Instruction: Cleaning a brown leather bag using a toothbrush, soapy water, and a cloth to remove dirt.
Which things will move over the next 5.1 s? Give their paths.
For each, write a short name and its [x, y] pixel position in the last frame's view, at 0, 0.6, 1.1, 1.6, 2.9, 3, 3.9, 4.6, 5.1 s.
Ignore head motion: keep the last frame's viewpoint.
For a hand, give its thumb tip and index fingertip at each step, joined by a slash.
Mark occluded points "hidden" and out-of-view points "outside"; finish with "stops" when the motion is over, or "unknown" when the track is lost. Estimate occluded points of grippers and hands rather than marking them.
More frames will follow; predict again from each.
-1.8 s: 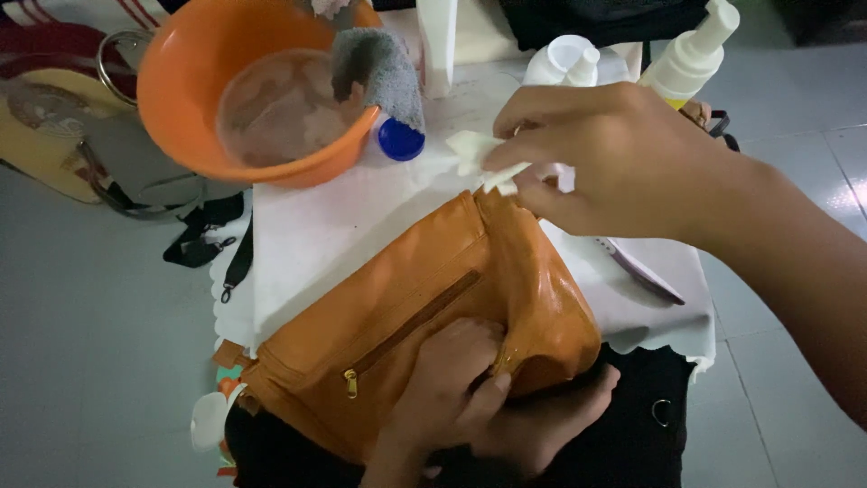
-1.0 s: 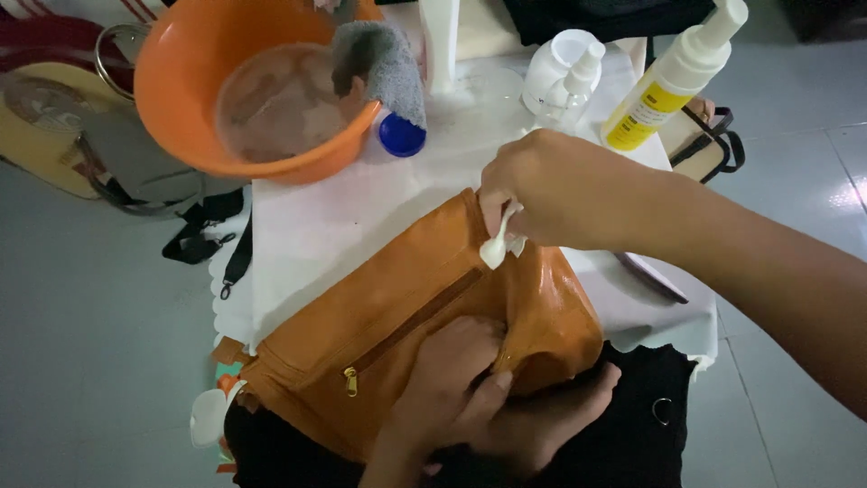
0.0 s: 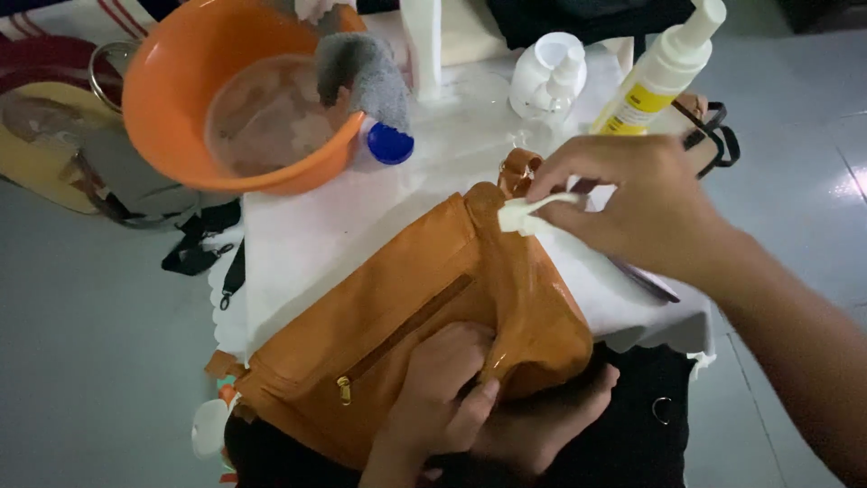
brown leather bag: [417, 325] [427, 325] [424, 327] [423, 327] [439, 369] [438, 367] [425, 371] stops
small white cloth wipe: [528, 213] [516, 230] [580, 212] [547, 196] [673, 267] [624, 260] [494, 269] [510, 237] [559, 266]
left hand: [497, 389]/[505, 367] [504, 394]/[500, 380] [502, 396]/[501, 384] [510, 409]/[503, 388] [478, 294]/[470, 271] [474, 285]/[469, 273] [518, 311]/[466, 276] [518, 332]/[456, 298] [480, 300]/[475, 301]
right hand: [551, 211]/[542, 197] [537, 230]/[539, 232] [590, 212]/[598, 204] [555, 199]/[565, 183] [689, 299]/[689, 280] [644, 278]/[631, 250] [503, 275]/[500, 266] [513, 229]/[506, 228] [557, 255]/[547, 254]

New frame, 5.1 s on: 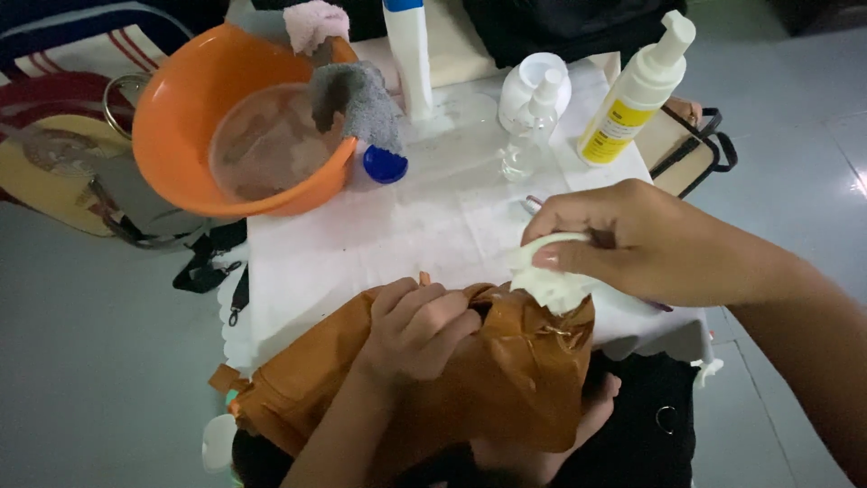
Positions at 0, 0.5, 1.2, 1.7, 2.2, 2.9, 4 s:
small white cloth wipe: [551, 277] [548, 304] [539, 270] [526, 278] [552, 303] [523, 312] [510, 289]
left hand: [477, 313]/[472, 314] [491, 326]/[502, 332] [497, 346]/[501, 346] [497, 334]/[507, 340] [500, 336]/[514, 336] [497, 336]/[506, 340] [493, 307]/[497, 302]
right hand: [549, 266]/[540, 266] [546, 299]/[522, 296] [539, 269]/[540, 256] [536, 275]/[533, 258] [581, 314]/[562, 315] [541, 330]/[515, 311] [518, 351]/[504, 313]

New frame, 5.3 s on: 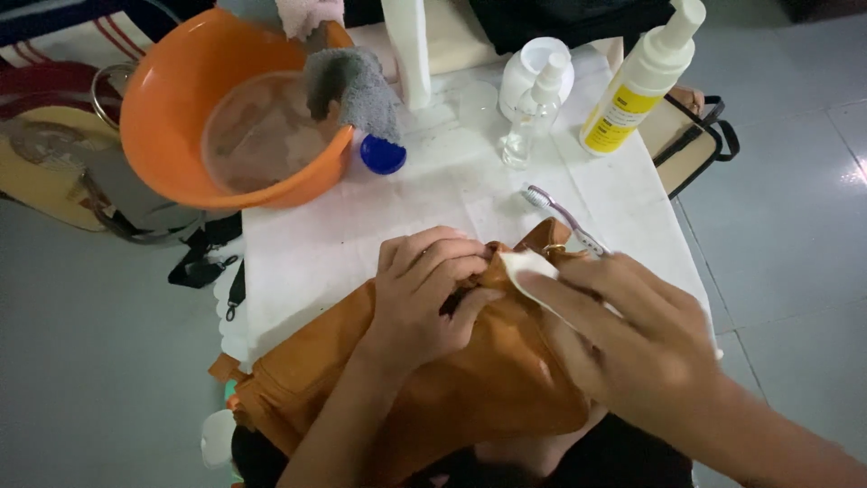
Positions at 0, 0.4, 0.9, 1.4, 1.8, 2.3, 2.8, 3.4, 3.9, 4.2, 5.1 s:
brown leather bag: [423, 373] [420, 374] [423, 373] [433, 364] [419, 373] [413, 380] [408, 384] [407, 384] [408, 378] stops
small white cloth wipe: [532, 272] [498, 263] [563, 323] [593, 322] [537, 380] [488, 299] [448, 371] [461, 285] [495, 346] [481, 276] [449, 254]
left hand: [503, 283]/[486, 271] [485, 275]/[479, 270] [482, 282]/[478, 266] [461, 266]/[457, 249] [401, 212]/[427, 246] [393, 259]/[381, 276] [402, 261]/[391, 282] [412, 250]/[396, 275] [410, 238]/[390, 269] [413, 243]/[393, 273] [419, 236]/[406, 267]
right hand: [557, 303]/[529, 279] [511, 309]/[485, 274] [621, 381]/[559, 344] [620, 339]/[601, 315] [572, 392]/[548, 382] [508, 322]/[489, 294] [473, 398]/[450, 391] [480, 307]/[443, 285] [536, 366]/[484, 346] [481, 282]/[458, 258] [475, 288]/[442, 255]

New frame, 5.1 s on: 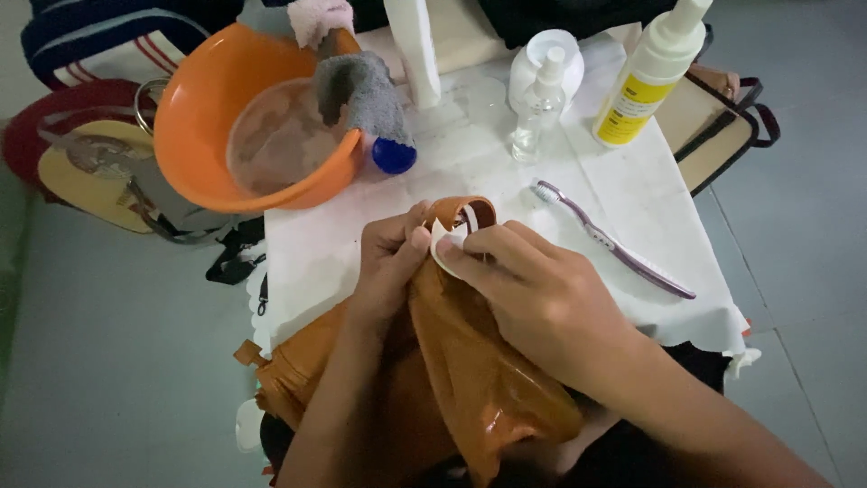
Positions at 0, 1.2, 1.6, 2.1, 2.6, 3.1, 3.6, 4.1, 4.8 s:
brown leather bag: [417, 366] [409, 364] [412, 364] [414, 361] [419, 355] [422, 350] stops
small white cloth wipe: [447, 248] [475, 383] [507, 393] [493, 402] [517, 379] [468, 243] [571, 377] [503, 270] [485, 261]
left hand: [424, 231]/[414, 262] [437, 241]/[426, 264] [432, 229]/[417, 258] [430, 222]/[423, 255] [475, 181]/[438, 225] [470, 173]/[445, 220] [463, 174]/[435, 218] stops
right hand: [475, 281]/[439, 249] [521, 416]/[483, 393] [548, 435]/[519, 388] [519, 434]/[503, 391] [539, 419]/[539, 388] [522, 276]/[485, 241] [642, 383]/[575, 379] [545, 309]/[512, 279] [527, 280]/[490, 266]

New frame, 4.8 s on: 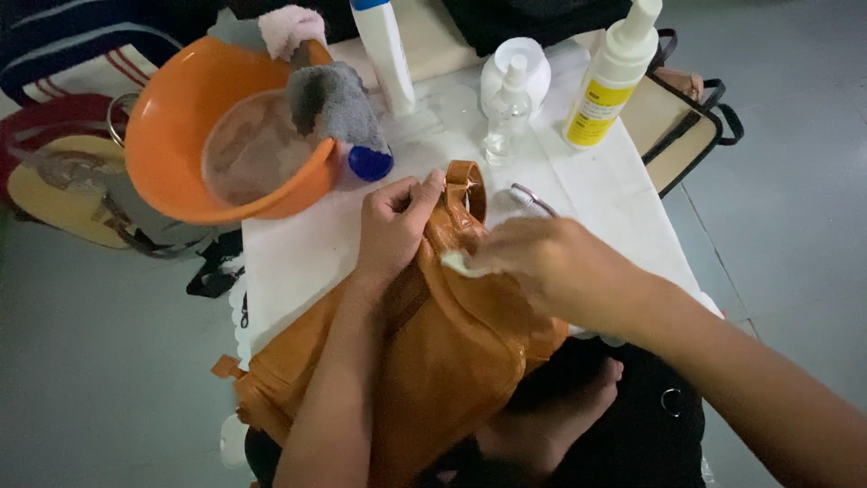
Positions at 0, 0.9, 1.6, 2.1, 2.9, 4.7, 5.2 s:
brown leather bag: [404, 346] [438, 338] [417, 346] [412, 347] [412, 343] hidden hidden
small white cloth wipe: [463, 263] [561, 371] [617, 344] [478, 240] [519, 233] [451, 300] [489, 381]
left hand: [435, 180]/[413, 223] [452, 216]/[425, 191] [453, 399]/[453, 382] [447, 395]/[448, 379] [427, 402]/[421, 378] unknown
right hand: [504, 280]/[468, 268] [579, 375]/[560, 332] [642, 345]/[624, 314] [513, 266]/[491, 248] [538, 261]/[525, 239] [504, 314]/[471, 314] [552, 367]/[517, 384]

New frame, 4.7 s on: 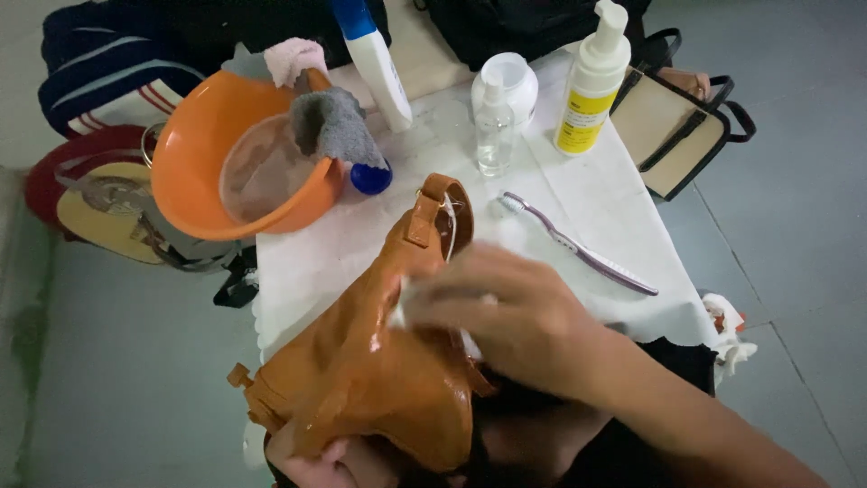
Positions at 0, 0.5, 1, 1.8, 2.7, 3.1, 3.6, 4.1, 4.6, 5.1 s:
small white cloth wipe: [404, 306] [436, 380] [494, 394] [586, 350] [592, 213] stops
right hand: [449, 319]/[412, 318] [490, 366]/[450, 382] [512, 432]/[496, 428] [629, 365]/[597, 356] [471, 322]/[514, 228] [482, 308]/[517, 226] [496, 313]/[520, 233] [537, 315]/[557, 245] [608, 353]/[614, 347] [507, 352]/[505, 311]

